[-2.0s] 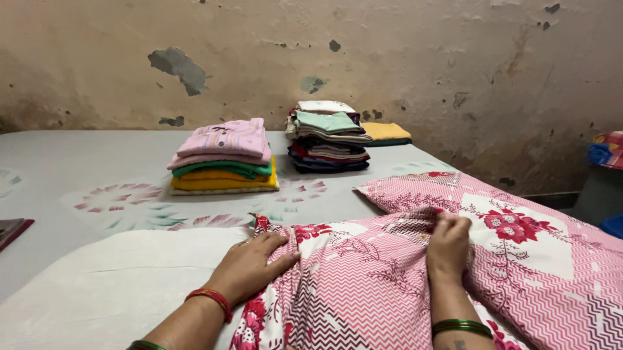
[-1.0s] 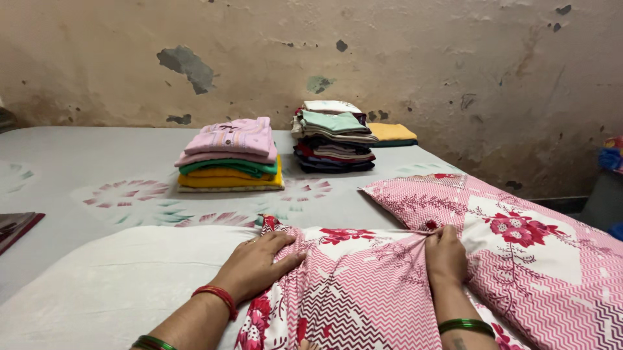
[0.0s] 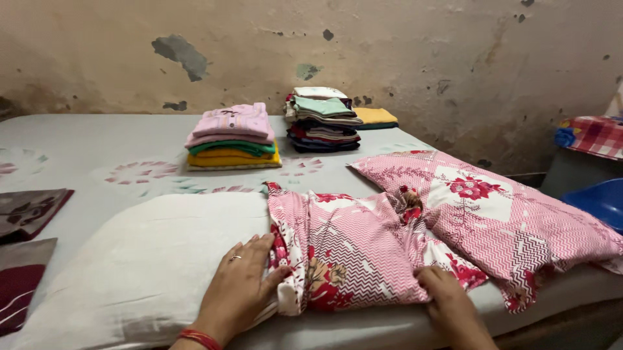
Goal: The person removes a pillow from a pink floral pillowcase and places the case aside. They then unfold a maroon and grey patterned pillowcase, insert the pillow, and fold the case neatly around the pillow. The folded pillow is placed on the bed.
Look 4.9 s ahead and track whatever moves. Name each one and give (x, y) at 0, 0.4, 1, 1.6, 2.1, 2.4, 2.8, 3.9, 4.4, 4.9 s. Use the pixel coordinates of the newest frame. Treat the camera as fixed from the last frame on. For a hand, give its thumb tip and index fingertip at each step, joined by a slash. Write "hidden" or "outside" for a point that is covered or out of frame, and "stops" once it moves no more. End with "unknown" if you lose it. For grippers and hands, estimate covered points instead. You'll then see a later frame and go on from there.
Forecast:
white pillow: (209, 258) (209, 257) (213, 248) (207, 234) (208, 236) (213, 239) (214, 244) (197, 250) (194, 248) (202, 247)
pink floral pillowcase: (365, 251) (370, 246) (368, 240) (389, 234) (391, 232) (401, 236) (411, 240) (393, 222) (402, 224) (413, 224)
left hand: (286, 269)/(268, 236) (286, 273)/(269, 239) (267, 304)/(263, 246) (213, 257)/(235, 234) (226, 286)/(235, 247) (263, 258)/(260, 227) (258, 248)/(249, 218) (264, 214)/(254, 199) stops
right hand: (430, 299)/(417, 272) (492, 273)/(483, 261) (300, 312)/(282, 289) (338, 295)/(311, 275) (352, 293)/(343, 282) (295, 240)/(291, 231) (325, 210)/(332, 204) (282, 194)/(292, 190) (288, 190)/(299, 195) (322, 188)/(329, 190)

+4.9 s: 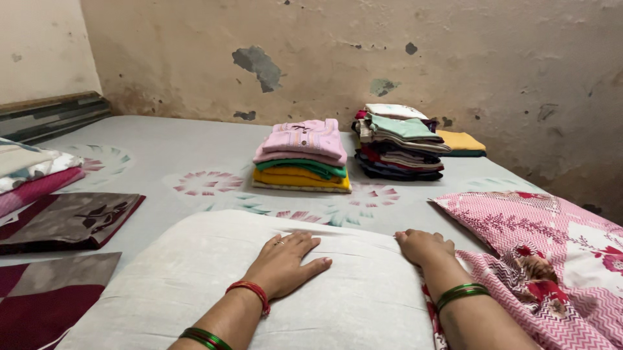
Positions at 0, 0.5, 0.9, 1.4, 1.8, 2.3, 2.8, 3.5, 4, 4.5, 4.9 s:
white pillow: (258, 294) (255, 302) (258, 321) (257, 337) (259, 343) (253, 349) outside (262, 341) outside outside outside
pink floral pillowcase: (526, 306) (531, 324) (549, 348) outside outside outside outside outside (539, 336) (537, 327) (520, 309)
left hand: (328, 263)/(317, 241) (327, 265)/(316, 244) (333, 304)/(322, 266) outside/(403, 335) outside/(416, 347) outside outside (356, 347)/outside outside outside outside
right hand: (398, 234)/(405, 235) (422, 268)/(425, 261) (441, 308)/(445, 307) outside outside outside outside outside outside outside/(571, 332) (541, 315)/(533, 303)

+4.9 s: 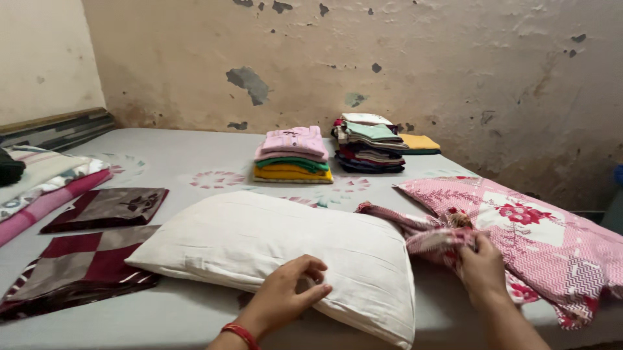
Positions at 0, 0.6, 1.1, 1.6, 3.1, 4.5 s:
pink floral pillowcase: (450, 245) (381, 188) (335, 182) (319, 176) (273, 167) (22, 211)
left hand: (328, 289)/(321, 272) (354, 291)/(338, 243) (321, 239)/(314, 223) (335, 156)/(322, 142) (288, 138)/(290, 135) (10, 266)/outside
right hand: (462, 246)/(458, 240) (389, 146)/(391, 134) (226, 209)/(218, 194) (332, 182)/(338, 175) (361, 238)/(370, 234) (108, 196)/(92, 205)

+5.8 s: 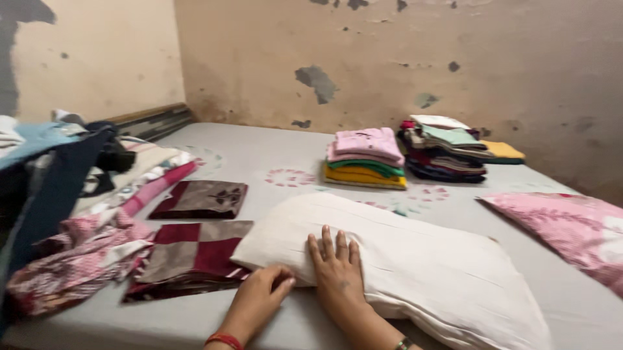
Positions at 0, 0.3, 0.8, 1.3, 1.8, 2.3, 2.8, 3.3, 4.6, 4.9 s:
white pillow: (389, 267) (432, 268) (571, 159) (589, 283) (607, 280) (516, 295) stops
maroon and grey checked pillowcase: (192, 258) (192, 258) (192, 258) (192, 258) (192, 258) (192, 258) (192, 258) (192, 258) (267, 293) (274, 284)
left hand: (292, 280)/(290, 274) (335, 292)/(331, 285) (421, 262)/(416, 277) (438, 278)/(409, 253) (435, 272)/(434, 252) (459, 303)/(445, 272) (399, 308)/(391, 289) (304, 314)/(305, 298) (198, 282)/(200, 274) (212, 300)/(208, 286)
right hand: (323, 269)/(315, 235) (356, 232)/(362, 218) (611, 140)/(588, 142) outside (612, 268)/outside (482, 278)/(503, 264) (397, 281)/(394, 264) (324, 284)/(323, 272) (308, 282)/(304, 273) (220, 313)/(236, 286)

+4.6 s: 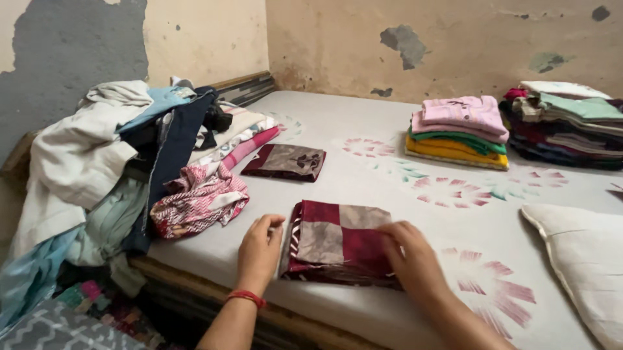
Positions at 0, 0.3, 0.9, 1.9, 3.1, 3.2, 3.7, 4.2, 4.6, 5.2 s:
maroon and grey checked pillowcase: (343, 243) (347, 238) (341, 239) (391, 242) (349, 238) (346, 239) (341, 231) (349, 228) (342, 205) (336, 209)
left hand: (279, 225)/(281, 220) (289, 244)/(286, 232) (296, 251)/(293, 234) (362, 261)/(357, 251) (255, 237)/(251, 228) (280, 253)/(275, 237) (278, 245)/(284, 228) (260, 188)/(257, 190) (282, 157)/(274, 139) (314, 173)/(299, 149)
right hand: (383, 239)/(378, 231) (299, 254)/(313, 233) (368, 206)/(365, 206) (429, 250)/(426, 246) (443, 285)/(438, 268) (457, 282)/(450, 268) (483, 225)/(482, 222) (477, 191)/(482, 180) (456, 172)/(464, 155) (431, 199)/(443, 183)

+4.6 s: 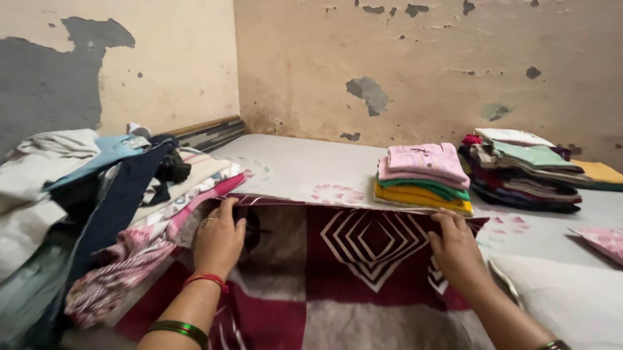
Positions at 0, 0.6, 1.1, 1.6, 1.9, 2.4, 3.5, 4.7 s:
white pillow: (576, 303) (576, 303) (576, 303) (576, 303) (576, 303) (576, 303) (576, 303) outside
maroon and grey checked pillowcase: (311, 272) (307, 269) (312, 275) (310, 289) (316, 288) (316, 279) (321, 307) (309, 305)
left hand: (243, 220)/(233, 200) (282, 230)/(266, 204) (287, 245)/(284, 229) (190, 319)/(197, 289) (188, 333)/(197, 308) (198, 302)/(201, 295) (265, 310)/(261, 300) (464, 336)/(450, 328)
right hand: (430, 233)/(436, 215) (407, 255)/(417, 238) (414, 263)/(423, 244) outside/(476, 335) outside (506, 345)/(500, 336) outside outside/(596, 338)

